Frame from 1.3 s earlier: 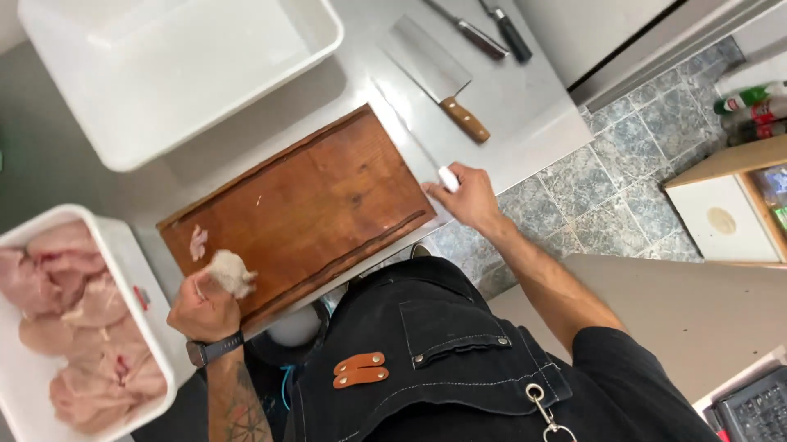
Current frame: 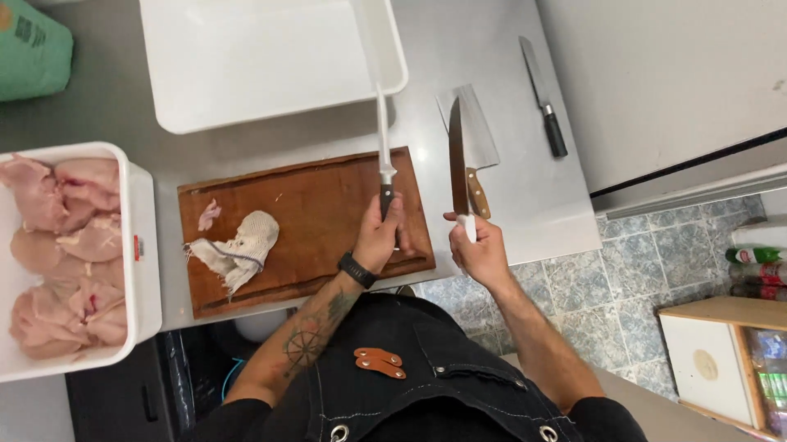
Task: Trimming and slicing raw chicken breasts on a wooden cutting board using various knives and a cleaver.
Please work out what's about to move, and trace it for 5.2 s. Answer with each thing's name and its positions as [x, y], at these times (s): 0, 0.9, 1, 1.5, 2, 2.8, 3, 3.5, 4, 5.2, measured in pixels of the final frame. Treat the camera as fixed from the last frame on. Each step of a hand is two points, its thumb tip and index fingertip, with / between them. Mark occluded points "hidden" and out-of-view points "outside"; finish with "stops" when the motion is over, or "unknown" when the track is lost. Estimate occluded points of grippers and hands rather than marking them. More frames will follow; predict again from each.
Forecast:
white-handled chef's knife: [460, 172] [408, 238] [426, 228] [484, 194] [415, 294] [505, 252] [435, 267] [563, 246] [444, 304] [500, 246]
black-handled honing steel: [385, 157] [353, 220] [356, 237] [375, 227] [398, 236] [437, 250] [440, 244] [443, 251] [448, 244] [439, 163]
left hand: [398, 199]/[407, 198] [292, 241]/[302, 240] [292, 252]/[299, 246] [314, 244]/[316, 234] [338, 250]/[343, 236] [369, 256]/[373, 239] [367, 255]/[374, 236] [378, 255]/[385, 238] [375, 255]/[384, 237] [424, 216]/[424, 200]
right hand: [457, 225]/[448, 221] [427, 256]/[429, 258] [447, 257]/[444, 264] [456, 239]/[452, 245] [460, 295]/[466, 293] [511, 284]/[489, 280] [471, 280]/[466, 290] [535, 274]/[516, 278] [480, 304]/[480, 313] [503, 269]/[493, 285]

